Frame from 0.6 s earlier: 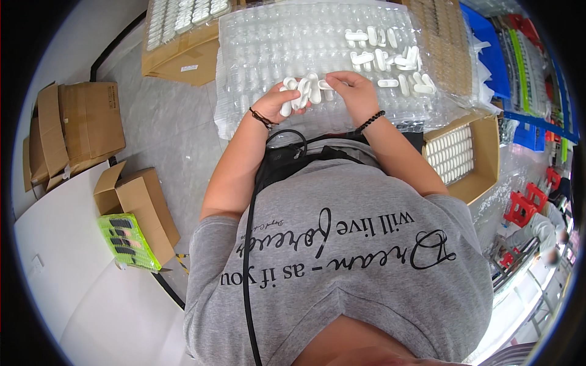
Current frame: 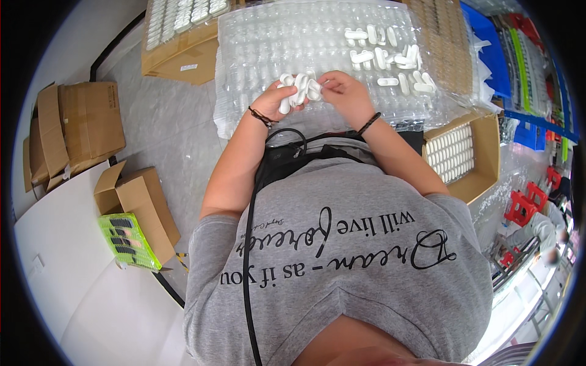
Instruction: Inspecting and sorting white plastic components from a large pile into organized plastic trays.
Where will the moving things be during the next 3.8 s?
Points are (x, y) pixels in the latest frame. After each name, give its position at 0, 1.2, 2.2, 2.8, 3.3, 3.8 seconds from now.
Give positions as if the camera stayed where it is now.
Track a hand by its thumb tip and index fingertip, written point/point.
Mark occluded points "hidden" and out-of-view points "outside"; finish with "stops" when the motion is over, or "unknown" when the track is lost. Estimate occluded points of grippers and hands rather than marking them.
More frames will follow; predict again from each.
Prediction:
bunch of white plastic components: (299, 91) (295, 98) outside outside stops
left hand: (294, 88)/(306, 81) (291, 102)/(301, 91) outside (333, 26)/(331, 29) (307, 93)/(306, 90) (303, 87)/(307, 87)
right hand: (325, 92)/(318, 82) (311, 104)/(312, 100) (374, 95)/(377, 73) (381, 92)/(382, 80) (378, 95)/(382, 97) (374, 79)/(370, 73)

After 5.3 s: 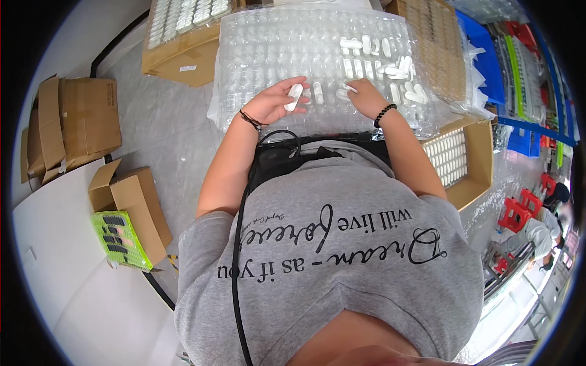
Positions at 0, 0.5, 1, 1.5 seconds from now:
white oblong plastic component: (350, 89) (322, 81) (301, 85) (303, 84)
white oblong plastic component: (342, 95) (348, 92) (355, 88) (355, 88)
right hand: (350, 92)/(348, 82) (322, 85)/(319, 80) (312, 91)/(306, 89) (314, 94)/(308, 89)

